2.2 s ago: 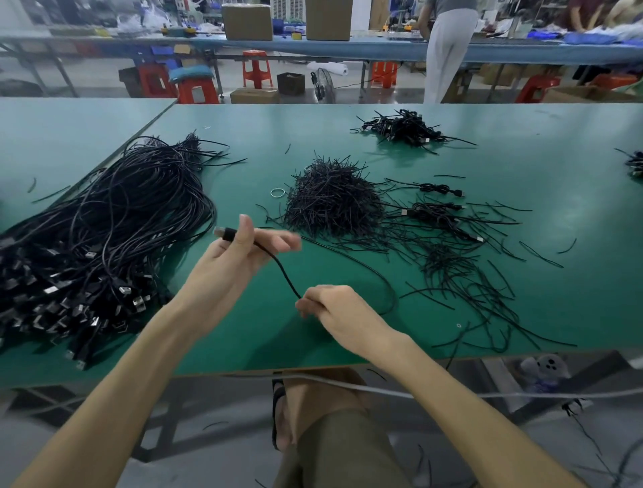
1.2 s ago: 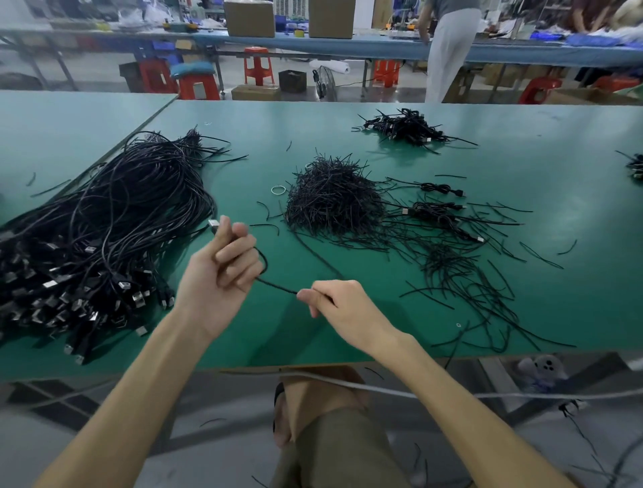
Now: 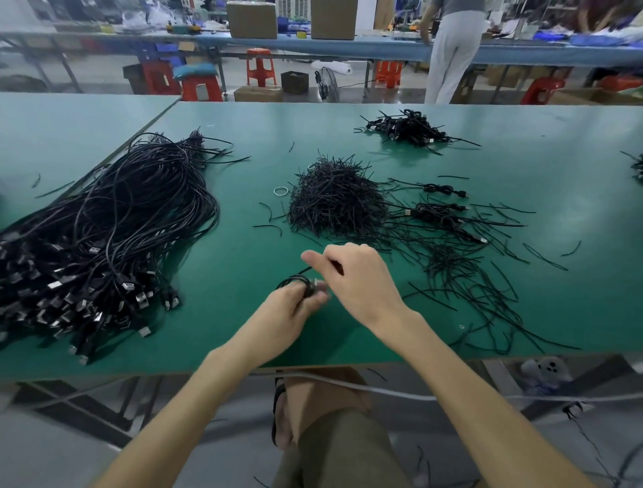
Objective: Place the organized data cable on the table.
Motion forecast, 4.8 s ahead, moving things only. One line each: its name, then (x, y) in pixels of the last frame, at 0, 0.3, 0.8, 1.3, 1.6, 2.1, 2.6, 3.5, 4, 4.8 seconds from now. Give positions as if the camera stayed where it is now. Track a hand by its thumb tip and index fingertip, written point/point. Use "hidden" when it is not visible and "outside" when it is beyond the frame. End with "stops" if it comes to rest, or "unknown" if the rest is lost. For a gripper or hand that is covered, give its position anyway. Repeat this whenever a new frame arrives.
black USB data cable: (297, 281) (290, 273) (294, 286) (299, 290) (297, 283) (304, 286) (294, 293) (290, 268) (259, 241) (286, 251)
left hand: (322, 291)/(324, 304) (273, 243)/(312, 243) (269, 244)/(274, 261) (296, 252)/(304, 283) (302, 279)/(317, 287) (303, 289)/(300, 285) (293, 295)/(295, 287) (286, 269)/(275, 286) (256, 245)/(263, 264) (276, 253)/(273, 277)
right hand: (307, 253)/(338, 281) (303, 270)/(321, 301) (299, 301)/(300, 292) (290, 309)/(293, 282) (295, 307)/(294, 272) (306, 304)/(301, 279) (320, 304)/(303, 289) (302, 280)/(294, 257) (319, 239)/(328, 241) (325, 252)/(329, 254)

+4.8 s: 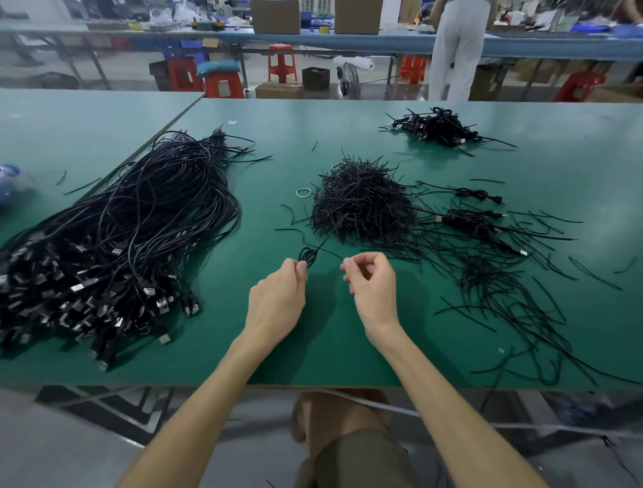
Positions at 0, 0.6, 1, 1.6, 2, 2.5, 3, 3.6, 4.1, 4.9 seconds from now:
black USB data cable: (306, 259) (310, 259) (304, 259) (328, 278) (319, 275) (317, 276) (309, 273) (309, 275) (314, 271) (300, 289)
black twist tie: (331, 253) (302, 261) (298, 263) (315, 276) (311, 284) (309, 284) (303, 283) (303, 284) (312, 281) (304, 283)
left hand: (297, 260)/(293, 285) (303, 261)/(296, 282) (295, 256)/(297, 284) (317, 277)/(314, 292) (312, 267)/(311, 295) (304, 269)/(292, 292) (299, 270)/(288, 293) (299, 271)/(292, 297) (302, 266)/(298, 291) (288, 278)/(305, 247)
right hand: (348, 261)/(352, 263) (326, 272)/(336, 266) (312, 279)/(320, 269) (308, 285)/(306, 267) (305, 296)/(310, 278) (306, 289)/(313, 285) (306, 285)/(305, 289) (311, 287)/(305, 296) (321, 284)/(320, 289) (322, 285)/(319, 286)

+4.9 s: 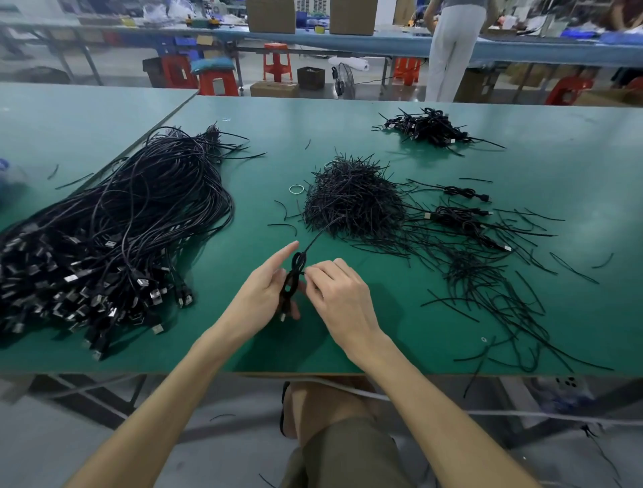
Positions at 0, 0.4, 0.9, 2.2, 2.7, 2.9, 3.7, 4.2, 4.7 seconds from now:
black USB data cable: (292, 280) (300, 286) (305, 279) (305, 270) (306, 276) (312, 277) (309, 276) (309, 265) (317, 275)
black twist tie: (296, 275) (301, 275) (303, 278) (307, 269) (308, 272) (312, 272) (309, 274) (314, 270) (317, 272)
left hand: (281, 269)/(298, 240) (274, 291)/(309, 245) (293, 273)/(296, 270) (298, 261)/(276, 281) (299, 259)/(296, 254) (287, 274)/(313, 254) (297, 253)/(297, 245) (309, 268)/(302, 276) (304, 264)/(306, 276)

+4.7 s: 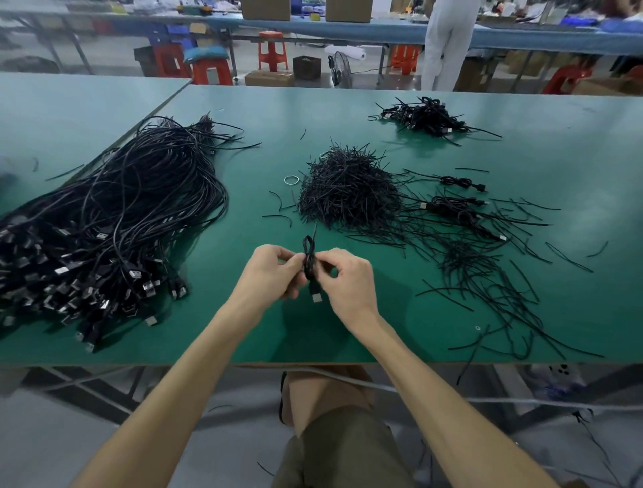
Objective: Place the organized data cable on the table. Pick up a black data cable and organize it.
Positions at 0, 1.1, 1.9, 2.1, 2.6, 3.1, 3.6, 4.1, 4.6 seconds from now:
black USB data cable: (310, 265) (470, 226) stops
black USB data cable: hidden hidden (264, 236) (298, 267) (299, 279) (303, 275) (311, 268) (308, 276) (315, 306)
left hand: (298, 255)/(301, 267) (155, 251)/(162, 238) (255, 275)/(270, 256) (265, 281)/(289, 266) (279, 281)/(273, 279) (222, 284)/(252, 273) (284, 265)/(289, 267) (300, 256)/(314, 249) (309, 262)/(308, 292)
right hand: (316, 262)/(312, 260) (448, 220)/(446, 222) (325, 269)/(298, 238) (307, 288)/(286, 252) (313, 277)/(313, 288) (317, 271)/(315, 286) (312, 286)/(313, 284) (306, 283)/(307, 315) (319, 304)/(356, 315)

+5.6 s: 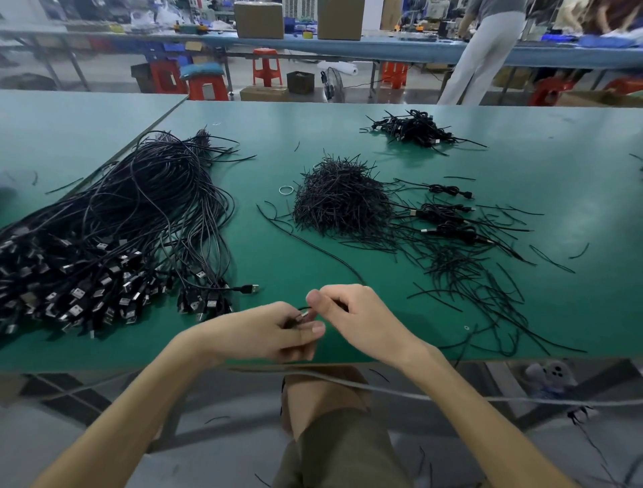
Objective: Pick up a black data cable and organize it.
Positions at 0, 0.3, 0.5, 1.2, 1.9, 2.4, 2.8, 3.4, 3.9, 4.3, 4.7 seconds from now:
black USB data cable: (304, 312) (299, 314) (293, 308) (287, 302) (310, 296) (280, 285) (301, 296) (295, 281) (295, 288) (305, 293) (303, 292)
left hand: (329, 327)/(307, 359) (319, 335)/(306, 355) (309, 318)/(312, 343) (263, 241)/(292, 250) (333, 301)/(338, 317) (257, 244)/(285, 239) (323, 302)/(332, 309) (294, 262)/(332, 256) (270, 251)/(286, 248) (309, 270)/(326, 294) (320, 295)/(336, 304)
right hand: (305, 293)/(325, 322) (296, 320)/(300, 316) (303, 309)/(302, 313) (294, 306)/(303, 339) (311, 266)/(341, 305) (304, 302)/(323, 334) (307, 257)/(347, 291) (301, 278)/(313, 311) (308, 297)/(315, 321) (300, 316)/(294, 269) (306, 317)/(308, 282)

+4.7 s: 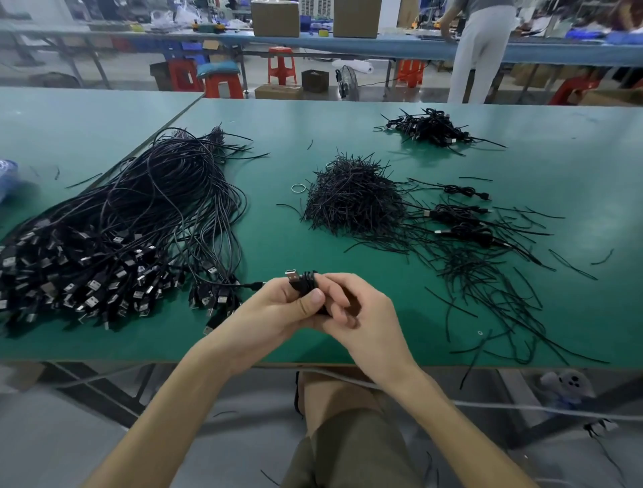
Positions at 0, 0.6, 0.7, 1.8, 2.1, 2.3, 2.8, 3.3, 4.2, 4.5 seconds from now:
black USB data cable: (311, 289) (325, 289) (324, 289) (315, 240) (311, 240) (309, 240) (310, 241) (321, 247) (328, 259) (326, 263)
black twist tie: hidden hidden hidden hidden hidden hidden (339, 245) (322, 259) (317, 267) (315, 270)
left hand: (328, 292)/(344, 302) (323, 294)/(327, 297) (320, 297)/(313, 292) (307, 240)/(303, 268) (302, 241)/(305, 269) (301, 241)/(303, 270) (303, 241)/(304, 270) (313, 244)/(311, 275) (320, 255)/(317, 282) (318, 253)/(335, 272)
right hand: (313, 315)/(316, 279) (328, 309)/(324, 272) (330, 308)/(327, 272) (356, 234)/(371, 211) (361, 227)/(371, 226) (358, 224)/(361, 230) (342, 249)/(345, 258) (327, 264)/(328, 271) (315, 269)/(318, 251) (311, 272)/(317, 262)

